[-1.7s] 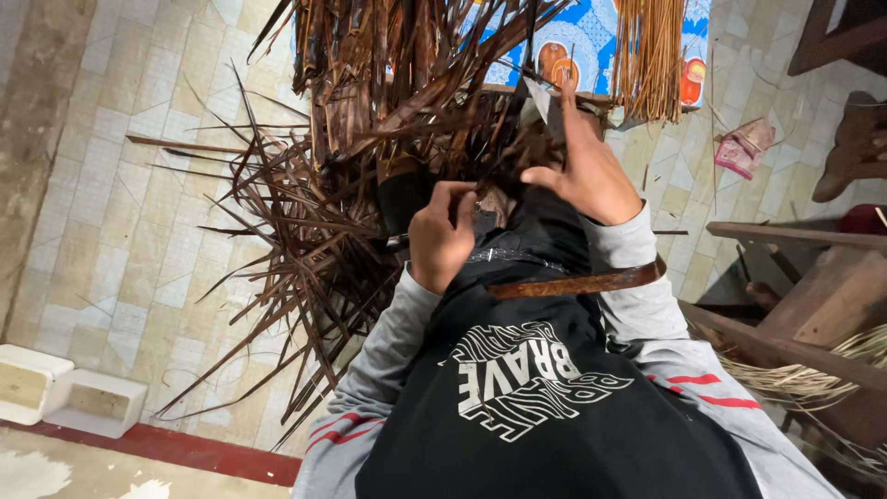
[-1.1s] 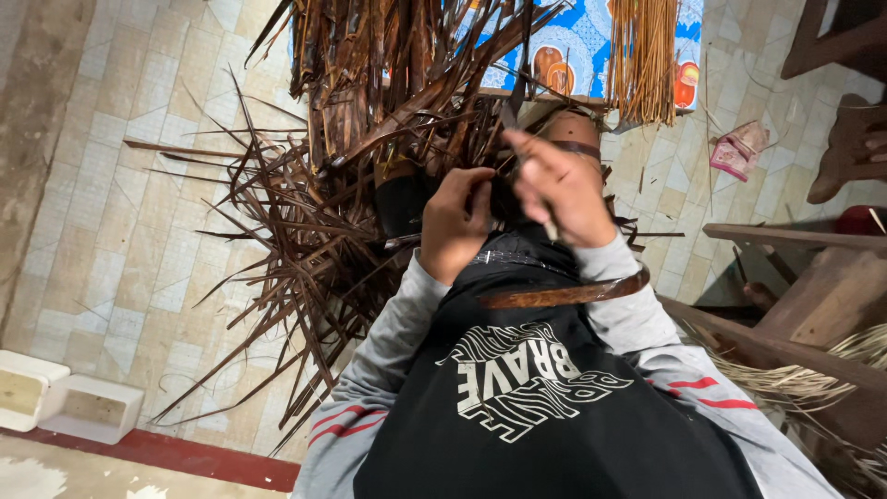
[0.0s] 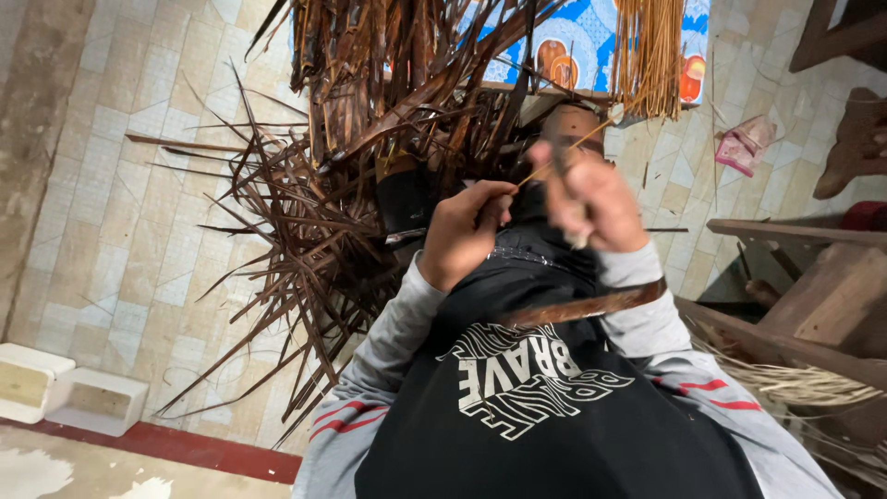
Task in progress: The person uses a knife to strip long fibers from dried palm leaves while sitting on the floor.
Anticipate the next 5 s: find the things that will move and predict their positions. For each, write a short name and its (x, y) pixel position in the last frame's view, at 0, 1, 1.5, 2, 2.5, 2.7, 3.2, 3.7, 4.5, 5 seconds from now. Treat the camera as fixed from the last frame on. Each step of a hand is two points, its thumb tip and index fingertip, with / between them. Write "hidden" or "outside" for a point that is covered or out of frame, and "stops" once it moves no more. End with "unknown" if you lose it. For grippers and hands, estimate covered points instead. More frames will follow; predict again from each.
knife with pale handle: (567, 183) (577, 179) (559, 188) (578, 183) (554, 193) (629, 163) (636, 162) (612, 175) (629, 186) (573, 197)
thin tan palm midrib: (575, 144) (593, 143) (676, 101) (675, 119) (686, 114) (679, 111) (606, 149) (561, 174) (590, 177) (560, 193)
left hand: (502, 196)/(516, 191) (509, 193)/(521, 183) (494, 191)/(506, 181) (517, 187)/(526, 174) (500, 194)/(516, 191) (494, 194)/(515, 192) (493, 195)/(515, 191) (508, 191)/(534, 183) (541, 205)/(560, 193) (546, 198)/(560, 186)
right hand: (574, 172)/(538, 160) (591, 159)/(575, 188) (572, 166)/(546, 221) (593, 167)/(564, 179) (569, 184)/(544, 222) (655, 149)/(605, 125) (659, 140)/(608, 117) (632, 149)/(585, 210) (642, 169)/(604, 152) (587, 195)/(567, 227)

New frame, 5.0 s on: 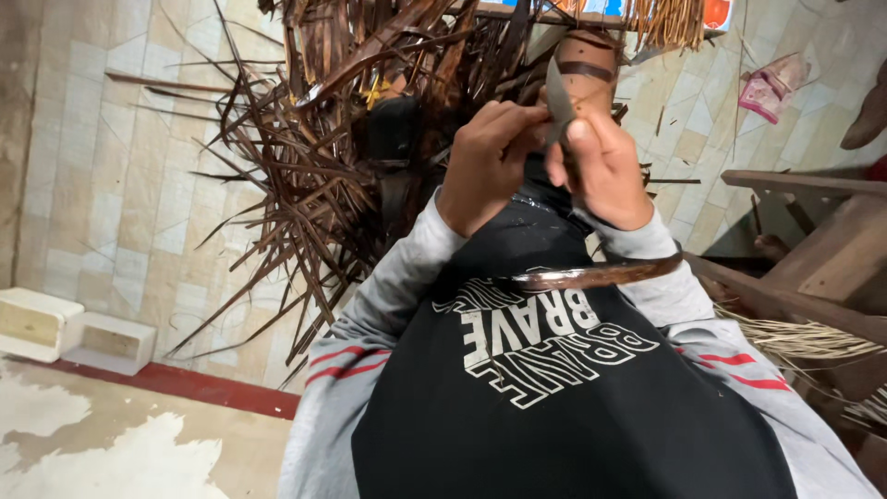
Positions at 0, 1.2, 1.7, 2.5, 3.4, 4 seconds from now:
knife with pale handle: (563, 125) (566, 144) (540, 140) (573, 122) (593, 101) (581, 81)
thin tan palm midrib: (549, 121) (541, 112) (525, 105) (542, 100) (550, 96) (547, 94)
left hand: (534, 128)/(550, 113) (532, 128)/(524, 118) (521, 115)/(508, 107) (496, 125)/(505, 117) (486, 151)/(496, 138) (497, 141)/(511, 125)
right hand: (577, 122)/(555, 161) (590, 128)/(553, 90) (557, 119)/(532, 93) (589, 109)/(562, 69) (562, 124)/(607, 45) (577, 80)/(583, 34)

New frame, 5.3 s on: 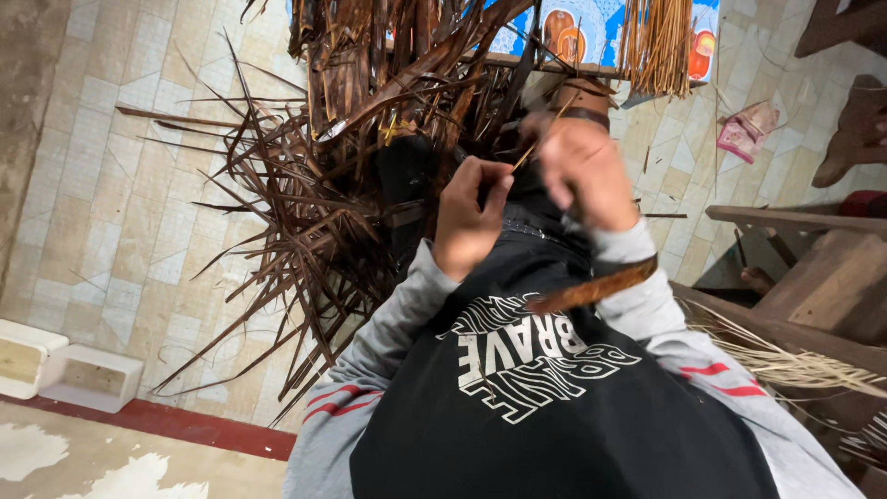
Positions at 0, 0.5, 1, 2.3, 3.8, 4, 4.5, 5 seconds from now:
knife with pale handle: (552, 146) (573, 113) (514, 179) (515, 172) (665, 92) (601, 120) (542, 100) (510, 76)
thin tan palm midrib: (547, 129) (549, 137) (551, 108) (543, 122) hidden hidden hidden hidden
left hand: (505, 177)/(507, 173) (509, 182)/(510, 179) (497, 171)/(507, 167) (492, 182)/(497, 176) (439, 47)/(413, 35) (423, 38)/(411, 30) (432, 32)/(420, 18) (444, 41)/(431, 30)
right hand: (539, 144)/(527, 142) (566, 115)/(563, 89) (515, 197)/(506, 138) (524, 188)/(506, 154) (646, 88)/(659, 103) (588, 129)/(597, 135) (533, 116)/(527, 105) (480, 84)/(492, 39)

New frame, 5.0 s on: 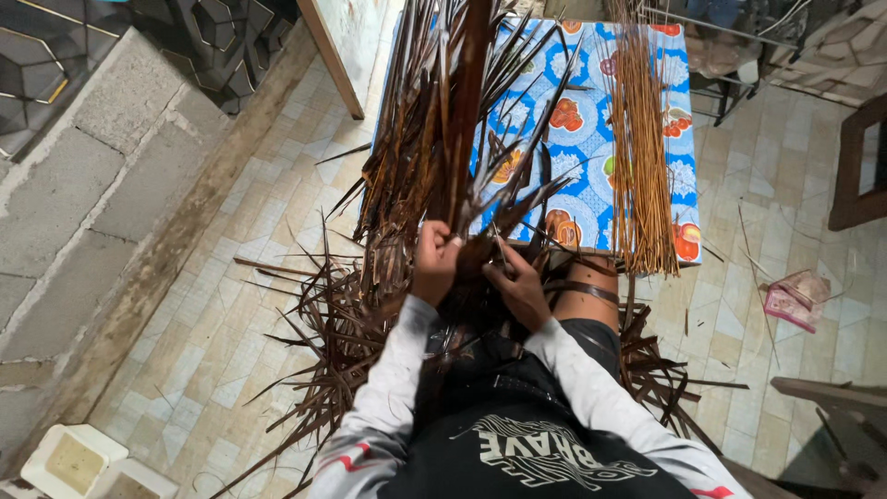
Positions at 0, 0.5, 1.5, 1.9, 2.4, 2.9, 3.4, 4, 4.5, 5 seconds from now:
knife with pale handle: (504, 261) (484, 259) (520, 273) (514, 265) (514, 247) (519, 224) (505, 263) (485, 302) (483, 308) (483, 310)
long dark brown palm leaf: (464, 118) (472, 116) (498, 182) (495, 191) (520, 199) (495, 206) (482, 215) (481, 228) (474, 226) (472, 242)
left hand: (456, 237)/(447, 230) (468, 242)/(455, 234) (479, 278)/(470, 248) (478, 268)/(473, 256) (489, 284)/(469, 245) (494, 311)/(470, 267) (459, 260)/(464, 256) (424, 270)/(430, 265) (446, 288)/(440, 289) (454, 311)/(447, 310)
right hand: (481, 266)/(492, 235) (468, 270)/(481, 237) (503, 274)/(506, 262) (493, 262)/(492, 257) (501, 244)/(501, 254) (505, 215)/(506, 229) (509, 258)/(501, 264) (491, 297)/(481, 290) (482, 294)/(471, 291) (482, 272)/(467, 299)

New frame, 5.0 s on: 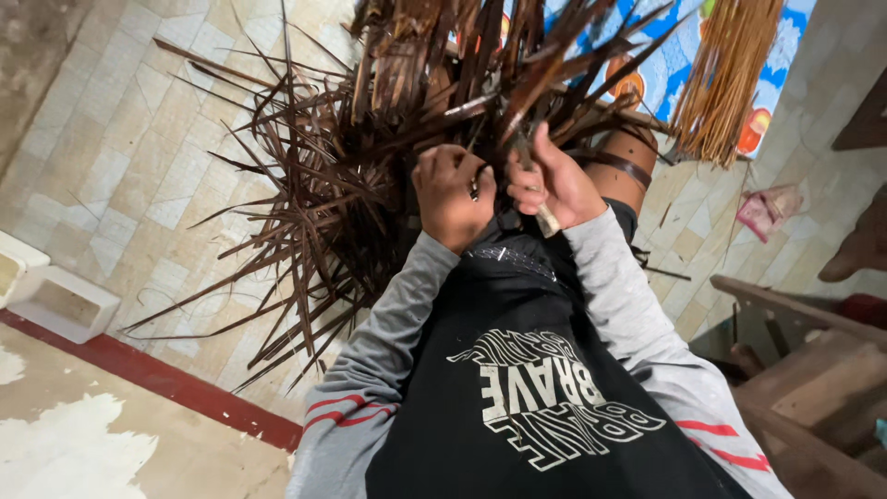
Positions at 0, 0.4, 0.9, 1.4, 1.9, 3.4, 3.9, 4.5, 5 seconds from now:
knife with pale handle: (531, 177) (542, 141) (523, 146) (592, 111) (587, 108) (627, 82) (612, 87) (593, 92) (558, 179)
long dark brown palm leaf: (541, 76) (517, 113) (494, 114) (521, 113) (522, 100) (570, 76) (537, 79) (548, 122) (544, 98)
left hand: (488, 171)/(480, 169) (478, 177)/(470, 179) (493, 166)/(458, 110) (470, 169)/(481, 138) (486, 165)/(489, 131) (511, 117)/(552, 72) (482, 179)/(478, 129) (485, 157)/(481, 133) (535, 151)/(541, 142)
right hand: (544, 126)/(513, 159) (543, 93)/(555, 144) (517, 81)/(509, 129) (584, 54)/(579, 91) (573, 65)/(570, 87) (618, 27)/(630, 54) unknown

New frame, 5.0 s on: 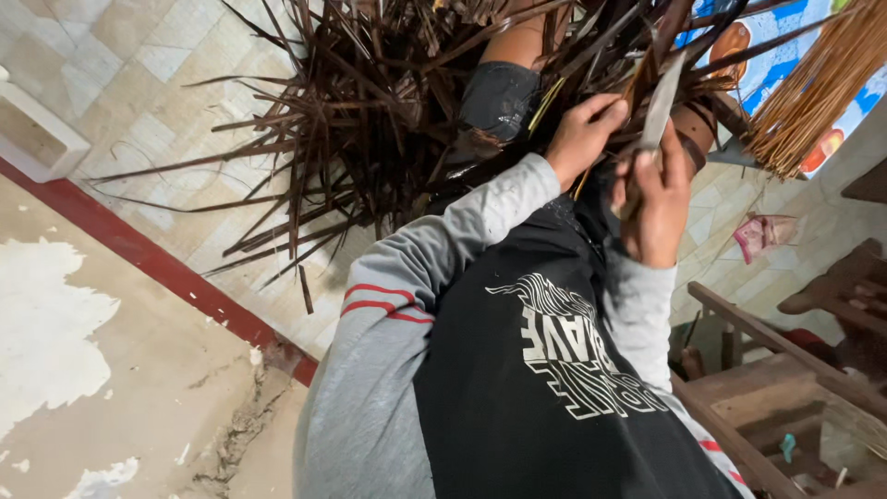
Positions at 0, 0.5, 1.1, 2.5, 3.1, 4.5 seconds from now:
knife with pale handle: (650, 139) (666, 165) (645, 170) (660, 179) (642, 163) (609, 176)
long dark brown palm leaf: (665, 42) (672, 68) (682, 57) (713, 58) (689, 60) (674, 86)
dark palm leaf scrap: hidden (563, 74) (402, 38) hidden hidden hidden
left hand: (626, 101)/(629, 95) (565, 102)/(576, 85) (418, 62)/(406, 50) outside (604, 164)/(609, 134) (585, 179)/(585, 196)
right hand: (637, 152)/(660, 119) (630, 162)/(653, 141) (632, 169)/(623, 181) (643, 172)/(640, 169) (651, 169)/(617, 160) (620, 159)/(613, 137)

